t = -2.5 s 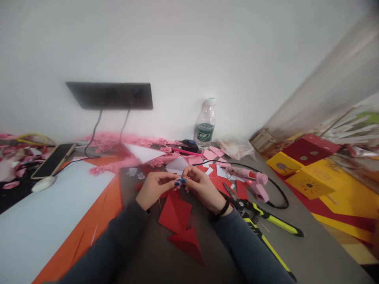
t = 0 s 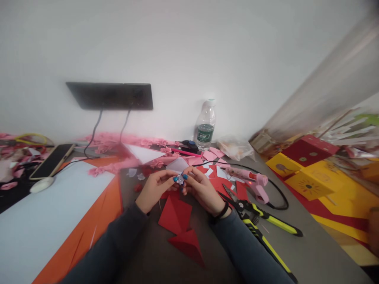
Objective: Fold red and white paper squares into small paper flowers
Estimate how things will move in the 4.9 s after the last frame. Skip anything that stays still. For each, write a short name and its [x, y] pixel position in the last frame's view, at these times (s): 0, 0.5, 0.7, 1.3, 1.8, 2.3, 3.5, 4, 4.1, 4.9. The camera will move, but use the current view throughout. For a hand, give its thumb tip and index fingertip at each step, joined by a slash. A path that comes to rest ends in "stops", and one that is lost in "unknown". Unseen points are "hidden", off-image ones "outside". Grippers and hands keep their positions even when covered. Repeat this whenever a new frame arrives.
small white paper flower: [180, 180] [179, 177] [180, 179] [181, 184] [181, 178] [180, 181] [147, 172] [129, 175] [129, 174] hidden
left hand: [179, 178]/[181, 177] [177, 179]/[178, 175] [178, 181]/[180, 176] [180, 185]/[182, 181] [178, 177]/[180, 171] [179, 182]/[179, 179] [148, 173]/[148, 168] [127, 175]/[130, 172] [128, 174]/[134, 171] [153, 184]/[154, 170]
right hand: [184, 175]/[184, 176] [181, 176]/[183, 178] [182, 177]/[183, 178] [184, 180]/[187, 178] [187, 171]/[188, 175] [182, 177]/[183, 180] [193, 170]/[189, 174] [192, 172]/[187, 176] [191, 172]/[186, 176] [188, 173]/[185, 180]

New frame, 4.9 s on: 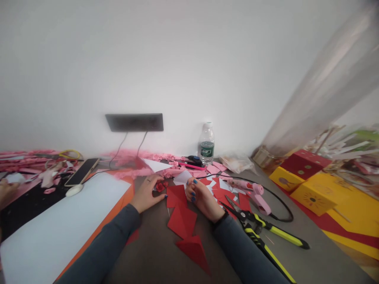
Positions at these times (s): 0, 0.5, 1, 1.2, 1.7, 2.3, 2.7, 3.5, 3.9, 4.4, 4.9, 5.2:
creased red paper square: [182, 221] [182, 221] [182, 221] [182, 221] [180, 217] [201, 239] hidden hidden hidden hidden hidden hidden
folded red paper piece: [194, 250] [194, 250] [194, 250] [194, 250] [198, 245] [206, 256] hidden hidden hidden hidden hidden hidden
red paper square: [176, 196] [176, 196] [176, 196] [176, 196] [176, 196] [176, 196] [177, 197] [181, 194] [180, 198] [183, 189] [185, 186] [187, 186]
small red paper flower: [163, 187] [155, 186] stops
left hand: [163, 192]/[165, 180] [155, 189]/[157, 184] [146, 203]/[147, 179] [162, 226]/[172, 206] [192, 251]/[200, 249] [192, 249]/[198, 256] [177, 220]/[187, 208] [171, 210]/[179, 211] [172, 209]/[177, 200] [173, 197]/[171, 189] [174, 184]/[174, 188] [180, 187]/[177, 184]
right hand: [193, 181]/[190, 187] [192, 181]/[190, 187] [194, 180]/[192, 186] [193, 180]/[190, 186] [196, 179]/[194, 185] [196, 179]/[193, 185] [192, 182]/[192, 186] [189, 186]/[187, 181] [187, 189]/[184, 186] [196, 181]/[193, 178] [201, 180]/[195, 176] [200, 181]/[197, 174]

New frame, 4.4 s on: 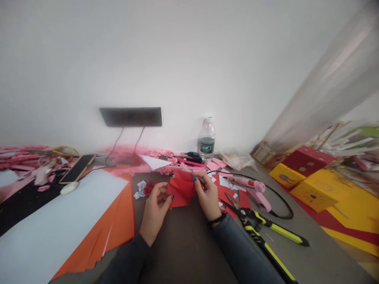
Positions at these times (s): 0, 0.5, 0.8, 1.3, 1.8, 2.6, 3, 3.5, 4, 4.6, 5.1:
red paper square: [182, 187] [184, 184] [186, 184] [185, 188] [186, 193] [182, 188] [196, 172] [186, 190] [186, 186] [181, 180] [184, 176]
red paper square: [179, 201] hidden hidden hidden hidden [175, 182] [178, 179] [178, 173] stops
left hand: [172, 195]/[169, 187] [173, 182]/[172, 185] [179, 184]/[176, 181] [181, 194]/[181, 174] [178, 190]/[184, 190] [178, 185]/[177, 178] [174, 183]/[171, 170] [182, 188]/[182, 180] [185, 185]/[186, 182] [177, 180]/[176, 180] [172, 184]/[180, 179]
right hand: [195, 178]/[192, 176] [200, 177]/[194, 173] [199, 178]/[196, 171] [195, 180]/[192, 172] [196, 179]/[191, 175] [190, 179]/[189, 182] [209, 171]/[203, 175] [190, 179]/[192, 177] [192, 179]/[191, 175] [198, 179]/[190, 170] [191, 180]/[188, 180]

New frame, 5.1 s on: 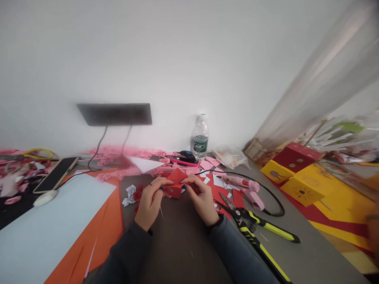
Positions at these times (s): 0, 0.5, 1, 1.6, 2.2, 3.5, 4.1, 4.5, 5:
red paper square: [176, 180] [176, 177] [175, 187] [179, 188] [177, 188] [175, 203] [175, 206] [179, 196] [179, 197]
left hand: [165, 188]/[173, 183] [166, 186]/[173, 182] [171, 186]/[168, 183] [169, 188]/[171, 190] [174, 188]/[176, 194] [174, 190]/[171, 201] [174, 190]/[167, 203] [185, 196]/[181, 207] [187, 198]/[182, 208]
right hand: [185, 184]/[181, 184] [192, 177]/[187, 170] [179, 185]/[178, 186] [189, 180]/[186, 184] [179, 185]/[179, 191] [180, 188]/[186, 202] [179, 190]/[185, 205] [184, 184]/[184, 197] [185, 184]/[184, 197]

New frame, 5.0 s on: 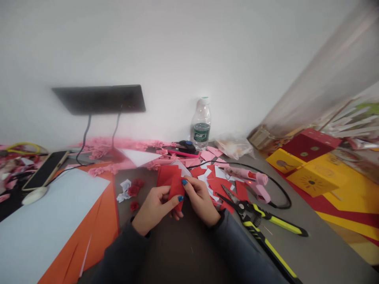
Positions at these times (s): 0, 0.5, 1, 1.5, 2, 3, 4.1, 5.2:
red paper square: [177, 193] [178, 190] [181, 189] [179, 192] [179, 196] [183, 189] [172, 182] [176, 185]
left hand: [185, 195]/[180, 204] [183, 194]/[183, 199] [186, 198]/[186, 209] [182, 190]/[179, 214] [174, 186]/[173, 202] [177, 187]/[175, 202] [168, 181]/[171, 181] [174, 184]/[175, 188]
right hand: [183, 179]/[183, 193] [182, 177]/[183, 189] [185, 172]/[184, 184] [181, 178]/[183, 189] [178, 181]/[179, 192] [186, 173]/[187, 185] [174, 186]/[185, 191] [179, 179]/[181, 184]

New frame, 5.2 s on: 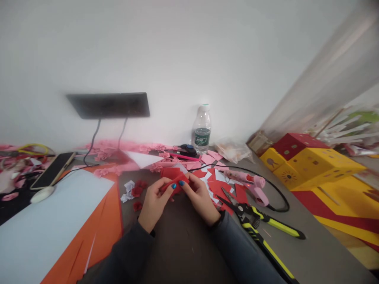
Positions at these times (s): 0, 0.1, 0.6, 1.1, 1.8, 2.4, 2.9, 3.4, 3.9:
red paper square: [178, 185] [178, 186] [180, 192] [179, 194] [178, 196] [179, 194] stops
left hand: [176, 185]/[177, 188] [178, 186]/[179, 190] [181, 190]/[184, 192] [176, 187]/[174, 201] [172, 185]/[171, 196] [186, 194]/[185, 197] [186, 194]/[185, 199] [186, 196]/[186, 197] [187, 199]/[185, 201]

